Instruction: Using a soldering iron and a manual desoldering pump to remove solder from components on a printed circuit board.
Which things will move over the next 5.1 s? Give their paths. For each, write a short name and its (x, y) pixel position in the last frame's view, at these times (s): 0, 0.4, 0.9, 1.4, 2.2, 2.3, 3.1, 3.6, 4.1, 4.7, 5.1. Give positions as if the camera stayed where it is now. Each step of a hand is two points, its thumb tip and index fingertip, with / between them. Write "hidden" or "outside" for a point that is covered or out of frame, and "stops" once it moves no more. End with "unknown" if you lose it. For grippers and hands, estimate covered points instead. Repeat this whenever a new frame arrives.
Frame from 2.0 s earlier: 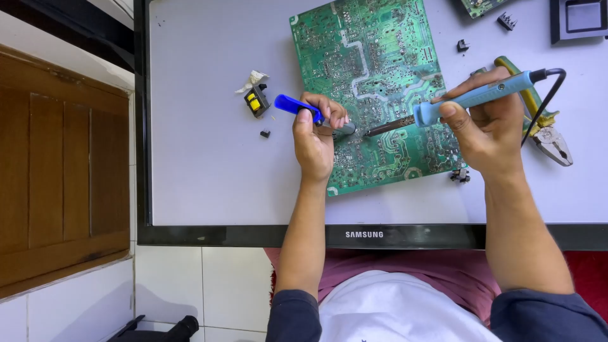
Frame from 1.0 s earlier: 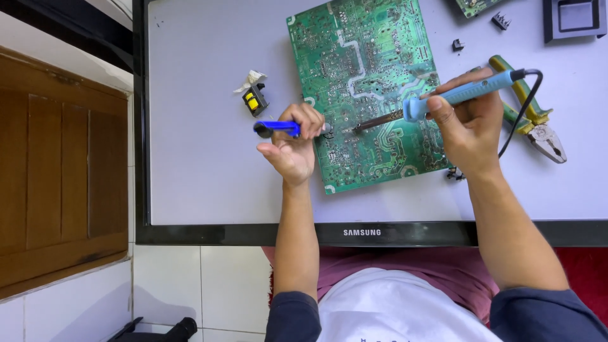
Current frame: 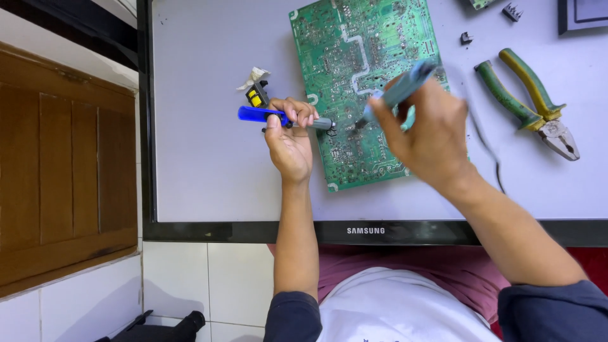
light blue soldering iron: (389, 97) (403, 73) (415, 148) (376, 184) (441, 119) (438, 115) (407, 96) (417, 110) (419, 126) (413, 102) (395, 138)
left hand: (275, 116)/(292, 121) (275, 116)/(294, 120) (268, 125)/(289, 127) (270, 125)/(292, 128) (273, 126)/(290, 127) (273, 126)/(290, 127) (272, 126)/(289, 128) (271, 125)/(290, 128) (270, 126)/(287, 128) (276, 129)/(298, 131) (272, 131)/(293, 132)
right hand: (374, 100)/(391, 96) (389, 63)/(420, 65) (402, 155)/(412, 149) (379, 215)/(371, 208) (442, 119)/(452, 108) (439, 117)/(450, 104) (394, 93)/(410, 89) (406, 109)/(412, 99) (417, 137)/(413, 129) (406, 91)/(419, 91) (384, 144)/(380, 141)

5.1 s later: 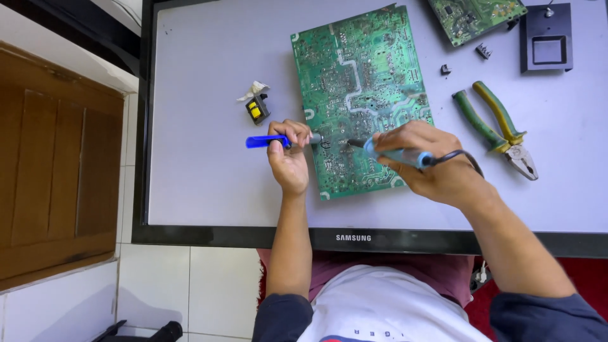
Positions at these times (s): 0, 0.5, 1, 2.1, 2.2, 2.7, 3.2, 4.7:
light blue soldering iron: (386, 151) (385, 147) (338, 119) (407, 117) (407, 111) (376, 94) (335, 83) (420, 110)
left hand: (274, 140)/(292, 142) (271, 146)/(290, 147) (270, 142)/(290, 145) (272, 142)/(291, 145) (269, 142)/(289, 145) (266, 141)/(286, 144) (269, 142)/(286, 143) (276, 128)/(296, 131)
right hand: (376, 156)/(372, 153) (373, 151)/(376, 139) (333, 132)/(340, 127) (405, 110)/(412, 109) (406, 100)/(411, 102) (369, 83)/(374, 84) (323, 75)/(345, 78) (422, 100)/(424, 101)

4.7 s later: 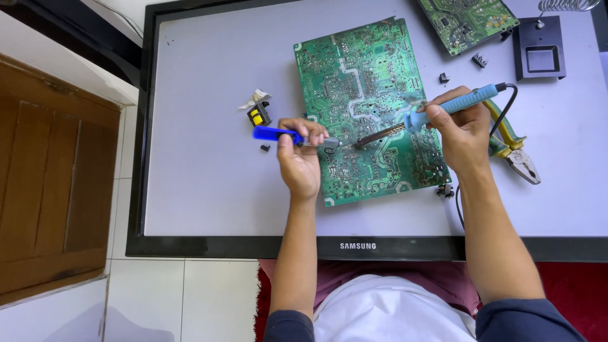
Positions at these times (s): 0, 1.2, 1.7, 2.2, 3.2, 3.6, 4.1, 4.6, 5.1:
light blue soldering iron: (425, 116) (459, 82) (425, 110) (422, 112) (375, 105) (418, 101) (429, 114) (418, 112) (421, 111)
blue and silver desoldering pump: (296, 138) (309, 127) (311, 138) (308, 131) (282, 139) stops
left hand: (282, 132)/(303, 136) (325, 122)/(327, 121) (281, 137)/(320, 148) (304, 126)/(320, 133) (271, 136)/(289, 140) (273, 137)/(290, 141) stops
right hand: (426, 105)/(428, 107) (471, 62)/(470, 68) (433, 92)/(432, 96) (420, 100)/(427, 100) (374, 119)/(366, 119) (421, 91)/(422, 94) (432, 102)/(437, 105) (416, 97)/(424, 106) (420, 92)/(435, 110)

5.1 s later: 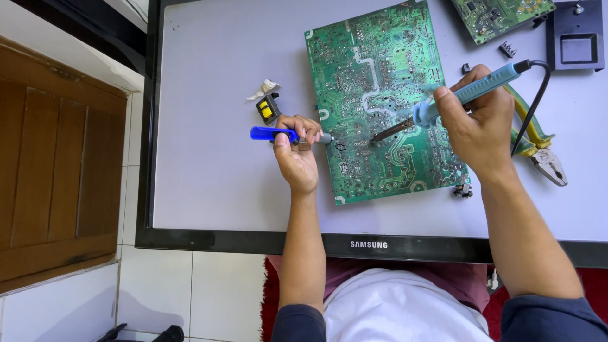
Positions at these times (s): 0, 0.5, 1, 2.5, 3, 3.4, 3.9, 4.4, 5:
light blue soldering iron: (441, 106) (439, 106) (397, 121) (438, 128) (427, 98) (449, 131) (458, 145) (447, 126) (444, 127)
blue and silver desoldering pump: (293, 136) (292, 136) (294, 136) (293, 138) (302, 138) (327, 133) (316, 150) (315, 135) (307, 138)
left hand: (284, 134)/(302, 137) (284, 134)/(301, 137) (282, 134)/(302, 139) (276, 136)/(298, 138) (290, 137)/(309, 139) (323, 124)/(337, 135) (278, 170)/(321, 160) (310, 129)/(324, 139) (300, 133)/(318, 139)
right hand: (441, 85)/(457, 105) (439, 85)/(453, 100) (385, 115)/(394, 118) (432, 118)/(436, 121) (424, 82)/(432, 100) (447, 126)/(446, 123) (460, 140)/(456, 138) (442, 115)/(445, 121) (437, 114)/(441, 123)

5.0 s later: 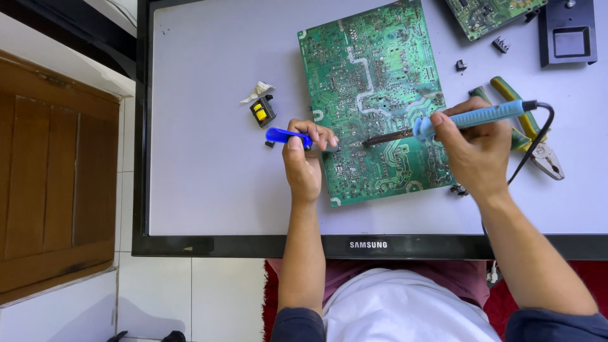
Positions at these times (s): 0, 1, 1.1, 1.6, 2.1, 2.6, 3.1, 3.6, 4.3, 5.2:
light blue soldering iron: (442, 125) (444, 118) (444, 123) (469, 128) (481, 106) (449, 116) (417, 113) (369, 160) (446, 115) (479, 121)
blue and silver desoldering pump: (304, 141) (315, 138) (317, 138) (329, 134) (341, 129) (310, 145) (312, 141) (293, 138) (297, 140) (333, 134)
left hand: (297, 136)/(315, 141) (300, 134)/(325, 139) (301, 134)/(325, 138) (324, 130)/(340, 138) (360, 129)/(359, 128) (284, 164)/(322, 150) (311, 139)/(322, 150) (283, 135)/(299, 140) (288, 138)/(305, 141) (327, 131)/(342, 137)
right hand: (434, 113)/(439, 122) (447, 100)/(447, 115) (446, 106)/(447, 119) (478, 108)/(478, 121) (486, 85)/(486, 100) (448, 97)/(447, 109) (397, 111)/(405, 110) (359, 164)/(363, 157) (439, 117)/(434, 112) (476, 103)/(468, 116)

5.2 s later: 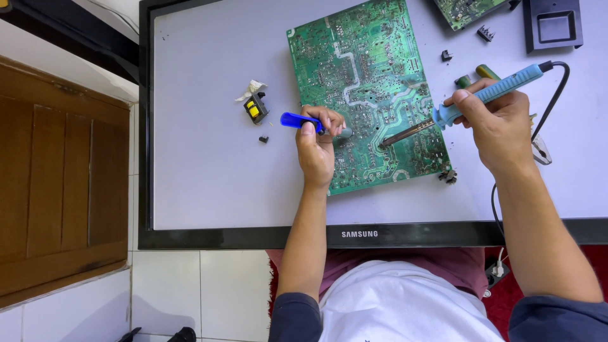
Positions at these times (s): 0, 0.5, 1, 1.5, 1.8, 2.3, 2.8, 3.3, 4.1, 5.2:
light blue soldering iron: (460, 108) (452, 101) (429, 118) (399, 141) (420, 113) (404, 141) (385, 96) (412, 78) (454, 113) (445, 126)
blue and silver desoldering pump: (316, 125) (314, 128) (292, 141) (292, 127) (285, 131) (288, 133) (286, 134) (288, 133) (320, 122) (284, 133)
left hand: (310, 122)/(326, 128) (333, 123)/(330, 123) (265, 149)/(304, 150) (291, 124)/(305, 127) (278, 128)/(297, 133) (284, 131)/(304, 136) (281, 132)/(300, 136) (279, 130)/(298, 134) (318, 119)/(333, 126) (298, 119)/(298, 117)
right hand: (456, 90)/(450, 103) (471, 84)/(450, 95) (424, 114)/(437, 113) (391, 146)/(403, 134) (412, 106)/(421, 107) (398, 141)/(409, 134) (379, 83)/(392, 89) (414, 59)/(423, 70) (455, 96)/(463, 111) (446, 137)/(456, 123)

